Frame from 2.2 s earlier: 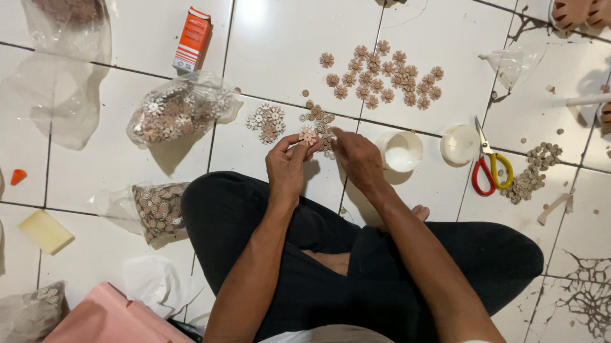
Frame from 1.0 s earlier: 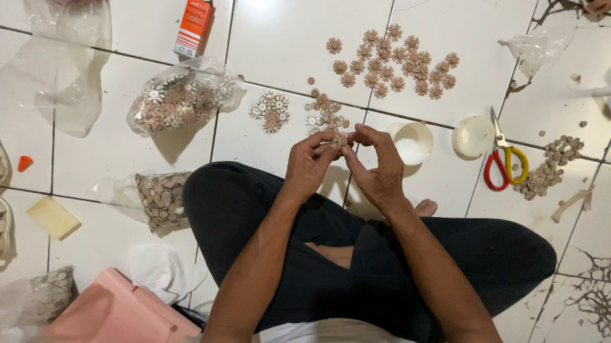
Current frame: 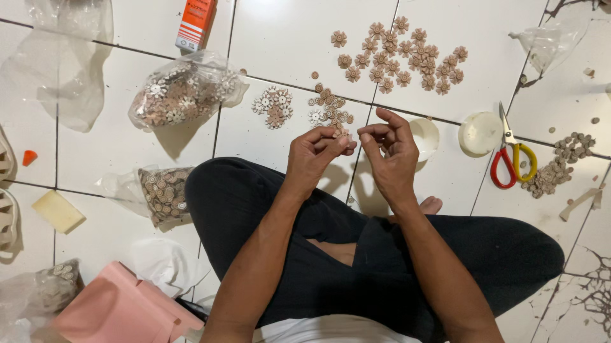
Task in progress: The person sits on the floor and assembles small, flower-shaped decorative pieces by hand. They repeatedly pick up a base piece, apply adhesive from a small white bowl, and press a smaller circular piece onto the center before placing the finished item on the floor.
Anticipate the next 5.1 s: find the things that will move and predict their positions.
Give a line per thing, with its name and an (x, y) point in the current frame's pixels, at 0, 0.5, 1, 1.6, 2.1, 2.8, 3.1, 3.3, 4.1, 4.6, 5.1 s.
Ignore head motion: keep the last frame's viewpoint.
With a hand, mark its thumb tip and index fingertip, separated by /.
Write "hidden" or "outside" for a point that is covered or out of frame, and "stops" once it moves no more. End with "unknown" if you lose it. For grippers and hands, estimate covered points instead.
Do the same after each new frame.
pink flower cutout: (344, 140) (340, 138) (337, 142) (336, 142) (341, 151) (407, 94) stops
left hand: (343, 139)/(346, 137) (341, 137)/(346, 136) (315, 124)/(348, 129) (342, 143)/(350, 134) (346, 153)/(348, 123) (339, 137)/(342, 147) (337, 143)/(332, 131) (304, 150)/(305, 150) (264, 114)/(262, 109) (279, 118)/(274, 113) (299, 135)/(296, 120)
right hand: (364, 137)/(378, 112) (362, 139)/(373, 116) (349, 142)/(368, 113) (365, 133)/(376, 111) (352, 144)/(362, 117) (432, 78)/(442, 57) (448, 114)/(464, 88) (392, 153)/(401, 126) (391, 168)/(428, 123) (384, 151)/(393, 132) (390, 158)/(402, 162)

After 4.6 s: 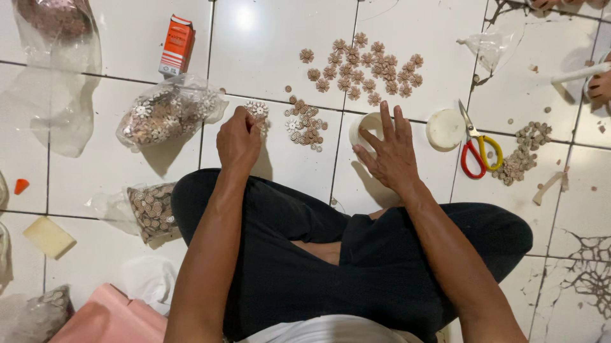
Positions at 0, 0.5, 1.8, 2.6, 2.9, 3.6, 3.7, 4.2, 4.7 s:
pink flower cutout: hidden (274, 133) (335, 174) (319, 164) (318, 163) (314, 164) (309, 163) (279, 146) (283, 147)
left hand: (256, 126)/(250, 122) (272, 136)/(268, 124) (297, 156)/(290, 154) (312, 161)/(321, 160) (312, 161)/(323, 159) (306, 158)/(316, 159) (298, 158)/(310, 158) (265, 143)/(279, 142) (269, 144)/(284, 144)
right hand: (355, 148)/(362, 130) (359, 152)/(372, 157) (344, 175)/(353, 148) (322, 178)/(321, 166) (320, 174)/(318, 162) (329, 177)/(341, 163) (342, 164)/(352, 149) (311, 155)/(313, 133) (320, 153)/(323, 136)

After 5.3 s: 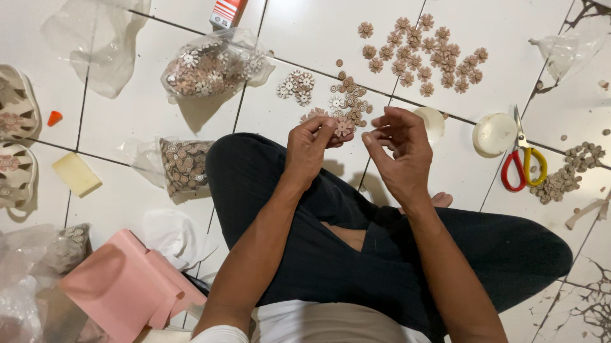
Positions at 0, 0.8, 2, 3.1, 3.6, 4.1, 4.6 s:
pink flower cutout: (343, 127) (348, 131) (348, 130) (349, 131) (347, 132) (389, 79) (389, 79)
left hand: (334, 120)/(345, 124) (341, 125)/(350, 129) (337, 123)/(349, 127) (323, 116)/(352, 126) (341, 120)/(346, 109) (344, 126)/(345, 120) (315, 105)/(325, 115)
right hand: (366, 140)/(387, 112) (353, 138)/(372, 115) (372, 144)/(379, 119) (363, 125)/(378, 103) (356, 124)/(370, 99) (400, 65)/(405, 40) (373, 95)/(377, 74)

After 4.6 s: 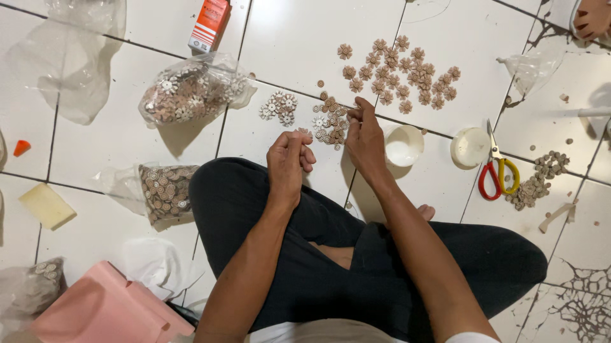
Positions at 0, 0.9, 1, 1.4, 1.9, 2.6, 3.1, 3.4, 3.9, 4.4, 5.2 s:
pink flower cutout: (303, 136) (303, 135) (302, 136) (318, 139) (335, 157) (330, 150) (334, 153) (337, 154) (336, 155) (332, 150) (321, 142)
left hand: (300, 132)/(310, 141) (287, 128)/(296, 140) (284, 125)/(295, 143) (312, 146)/(315, 128) (336, 155)/(334, 154) (321, 144)/(333, 144) (330, 151)/(337, 148) (331, 150)/(338, 146) (333, 152)/(338, 144) (327, 147)/(331, 140) (313, 139)/(319, 134)
right hand: (355, 119)/(359, 98) (318, 120)/(318, 86) (308, 125)/(306, 98) (323, 138)/(329, 116) (390, 152)/(399, 138) (395, 160)/(407, 163) (341, 173)/(343, 160) (340, 172)/(341, 159) (340, 169)/(342, 157) (382, 156)/(389, 142) (352, 145)/(360, 127)

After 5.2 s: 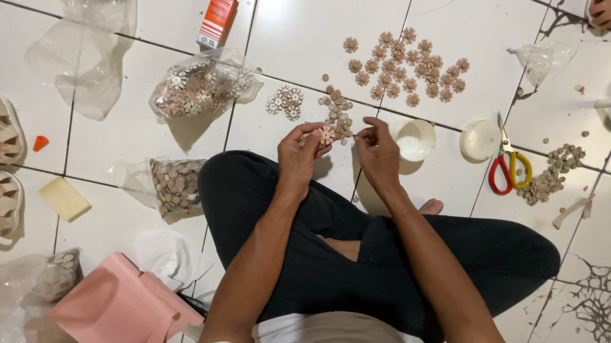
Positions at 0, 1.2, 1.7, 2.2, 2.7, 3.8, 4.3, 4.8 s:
pink flower cutout: (327, 134) (338, 141) (337, 143) (341, 144) (338, 141) hidden (360, 90) (360, 90)
left hand: (318, 131)/(325, 126) (332, 136)/(338, 131) (333, 136)/(342, 130) (340, 141)/(337, 127) (327, 132)/(338, 127) (339, 144)/(317, 114) (326, 134)/(328, 131) (322, 128)/(321, 127)
right hand: (358, 137)/(365, 118) (348, 145)/(364, 122) (341, 146)/(354, 124) (362, 141)/(379, 117) (351, 142)/(369, 117) (363, 106)/(372, 85) (378, 91)/(381, 69) (364, 101)/(368, 78)

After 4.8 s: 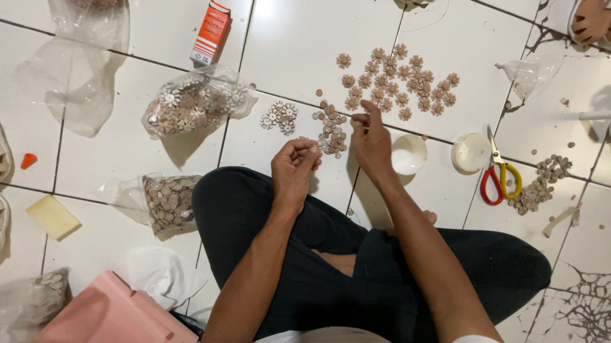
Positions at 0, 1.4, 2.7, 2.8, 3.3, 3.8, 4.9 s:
pink flower cutout: hidden (317, 149) (329, 158) (331, 157) stops
white flower cutout: hidden (317, 162) (343, 175) stops
left hand: (316, 146)/(316, 145) (310, 148)/(305, 137) (325, 159)/(329, 155) stops
right hand: (358, 118)/(361, 96) (325, 154)/(331, 128) (384, 166)/(391, 151) (393, 169)/(408, 147) (391, 167)/(405, 159) (354, 183)/(355, 169) (360, 170)/(369, 158)

